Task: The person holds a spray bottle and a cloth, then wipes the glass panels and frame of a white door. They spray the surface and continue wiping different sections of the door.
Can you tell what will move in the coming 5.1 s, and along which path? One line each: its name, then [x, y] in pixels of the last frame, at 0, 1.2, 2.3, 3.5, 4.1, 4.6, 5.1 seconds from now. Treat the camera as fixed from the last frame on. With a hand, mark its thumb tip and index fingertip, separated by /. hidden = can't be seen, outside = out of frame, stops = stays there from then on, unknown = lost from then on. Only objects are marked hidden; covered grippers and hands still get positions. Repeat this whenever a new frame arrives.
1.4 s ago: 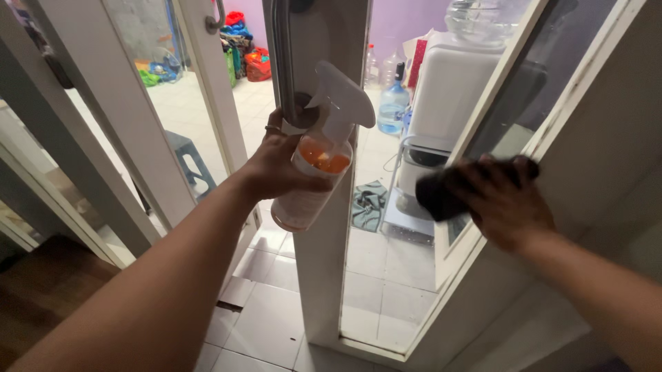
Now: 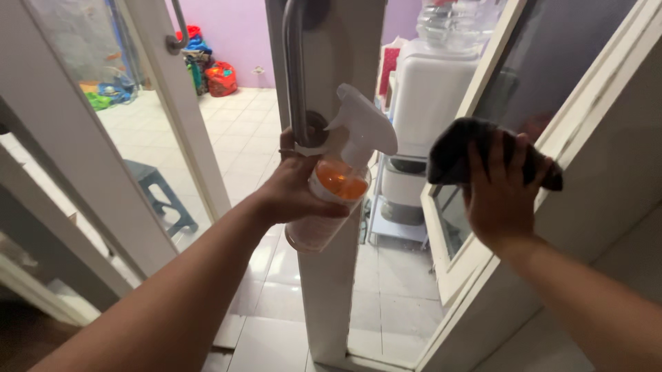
spray bottle with orange liquid: [337, 184] [369, 130] [345, 152] [364, 168] [357, 162] [355, 163] [349, 166]
black and yellow cloth: [486, 155] [447, 153] [479, 153] [479, 177] [440, 116] [490, 179] [489, 148]
white door with glass panel: [409, 181] [437, 153] [420, 161] stops
left hand: [345, 216]/[342, 156] [358, 151]/[376, 124] [330, 168]/[355, 147] [356, 191]/[372, 166] [348, 183]/[363, 162] [343, 182]/[362, 165] [336, 185]/[359, 167]
right hand: [464, 185]/[471, 144] [430, 172]/[427, 144] [468, 167]/[475, 144] [466, 195]/[449, 167] [425, 133]/[415, 112] [470, 185]/[505, 154] [481, 160]/[497, 134]

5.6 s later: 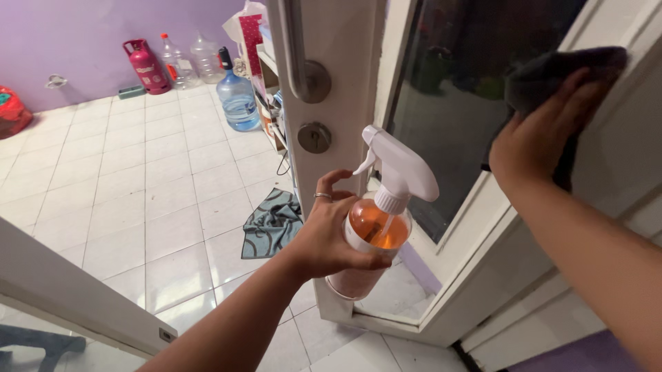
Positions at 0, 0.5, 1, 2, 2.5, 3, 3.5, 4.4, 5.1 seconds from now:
spray bottle with orange liquid: [376, 222] [352, 223] [316, 227] [326, 229] [332, 221] [338, 224] [381, 241] [435, 265] [418, 204]
black and yellow cloth: [553, 95] [487, 120] [439, 175] [432, 139] [440, 183] [437, 131] [430, 244] [414, 210] [296, 263]
left hand: [383, 267]/[384, 214] [361, 265]/[359, 209] [327, 268]/[322, 219] [333, 266]/[331, 224] [340, 260]/[338, 214] [343, 264]/[340, 214] [375, 276]/[389, 232] [437, 308]/[444, 260] [325, 265]/[320, 251]
right hand: [520, 112]/[580, 81] [444, 118]/[454, 76] [394, 172]/[381, 158] [401, 124]/[389, 106] [395, 181]/[384, 162] [410, 130]/[398, 106] [418, 186]/[413, 176] [432, 231]/[424, 183] [417, 165]/[410, 153]

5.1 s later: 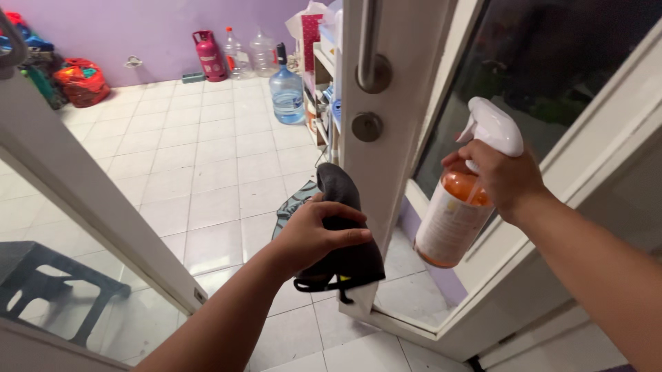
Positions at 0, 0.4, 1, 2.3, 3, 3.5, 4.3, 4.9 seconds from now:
spray bottle with orange liquid: [465, 191] [457, 205] [456, 264] [386, 221] [362, 166] [369, 167] [366, 170] [351, 177]
black and yellow cloth: [339, 232] [336, 237] [352, 241] [453, 229] [435, 138] [451, 87] [443, 106] [439, 109]
left hand: [368, 236]/[362, 226] [364, 238]/[358, 231] [382, 255]/[372, 233] [389, 238]/[388, 188] [361, 188]/[375, 153] [372, 185]/[384, 155] [370, 184]/[380, 163] [356, 192]/[366, 170]
right hand: [469, 151]/[462, 139] [461, 168]/[454, 158] [450, 232]/[444, 221] [460, 213]/[462, 204] [431, 131]/[431, 108] [444, 105]/[439, 88] [439, 128]/[437, 114] [445, 111]/[445, 98]

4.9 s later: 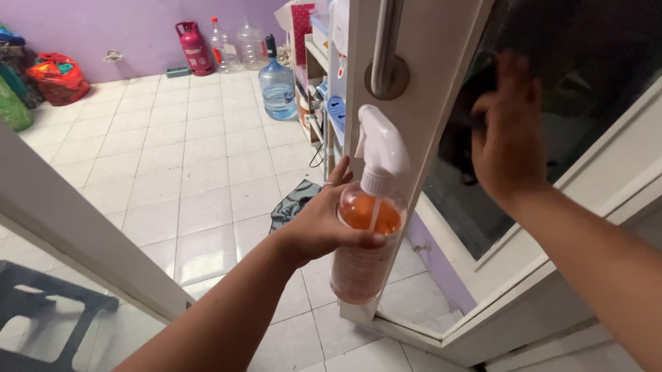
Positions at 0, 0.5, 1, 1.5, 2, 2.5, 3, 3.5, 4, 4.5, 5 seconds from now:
spray bottle with orange liquid: [369, 214] [379, 226] [388, 226] [417, 244] [413, 233] [441, 237] [465, 237] [463, 244] [468, 267] [493, 299] [498, 334]
black and yellow cloth: [471, 126] [461, 181] [493, 204] [493, 164] [558, 196] [597, 172] [585, 162] [548, 286] [524, 257] [564, 300] [580, 369]
left hand: [379, 238]/[385, 200] [389, 253]/[394, 212] [398, 253]/[402, 212] [429, 277]/[431, 235] [427, 260]/[418, 212] [458, 265]/[443, 211] [483, 267]/[465, 209] [476, 273]/[464, 212] [480, 297]/[460, 232] [504, 335]/[493, 267] outside/[494, 312]
right hand: [477, 128]/[480, 114] [474, 195]/[458, 165] [513, 221]/[494, 186] [476, 195]/[483, 149] [571, 206]/[616, 158] [616, 179]/outside [619, 163]/[649, 108] [558, 279]/[528, 249] [565, 254]/[549, 272] [576, 260]/[548, 279] [544, 343]/[546, 333]

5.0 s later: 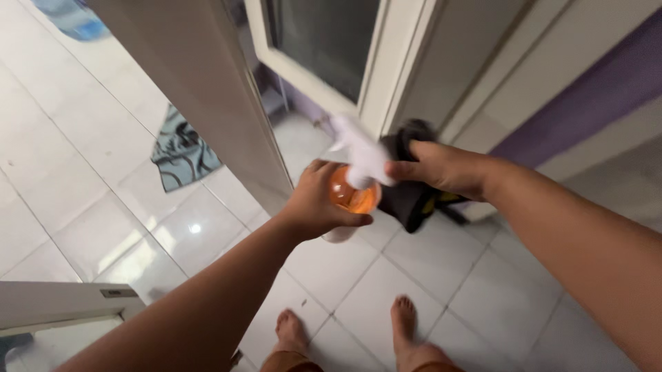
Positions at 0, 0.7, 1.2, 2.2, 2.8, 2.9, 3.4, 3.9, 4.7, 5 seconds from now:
spray bottle with orange liquid: [354, 186] [372, 196] [404, 214] [380, 257] stops
black and yellow cloth: [414, 181] [333, 177] [336, 191] [340, 225] [338, 154] [344, 147] [300, 143] [273, 168] [321, 153] [328, 172]
left hand: [368, 224]/[347, 168] [378, 229]/[350, 189] [347, 221]/[327, 196] [319, 225]/[334, 219] [329, 128]/[332, 142] [304, 126]/[317, 137] [164, 140]/[208, 112] [65, 130]/[215, 90] [215, 113]/[249, 113] [216, 130]/[240, 124]
right hand: [378, 175]/[391, 164] [374, 195]/[397, 167] [410, 212]/[424, 204] [363, 223]/[367, 210] [359, 121]/[338, 153] [371, 99]/[342, 131] [382, 108]/[350, 121] [314, 179]/[312, 150] [440, 115]/[412, 121] [448, 120]/[433, 103]

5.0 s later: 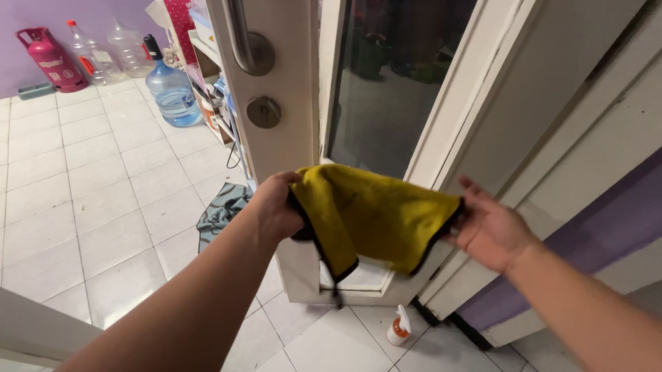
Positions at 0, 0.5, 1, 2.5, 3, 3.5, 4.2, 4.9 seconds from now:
black and yellow cloth: [372, 217] [376, 217] [352, 199] [368, 124] [366, 130] [363, 149] [349, 72] [372, 172]
left hand: [301, 174]/[315, 175] [283, 175]/[282, 174] [378, 188]/[393, 190] [255, 128]/[263, 122] [273, 123]/[276, 118] [283, 125]/[291, 125] [288, 129]/[298, 130] [282, 133]/[293, 137]
right hand: [466, 192]/[455, 180] [457, 185]/[439, 186] [386, 164]/[364, 171] [370, 151]/[382, 116] [374, 151]/[367, 131] [371, 165]/[357, 152] [354, 89]/[344, 76] [373, 180]/[362, 184]

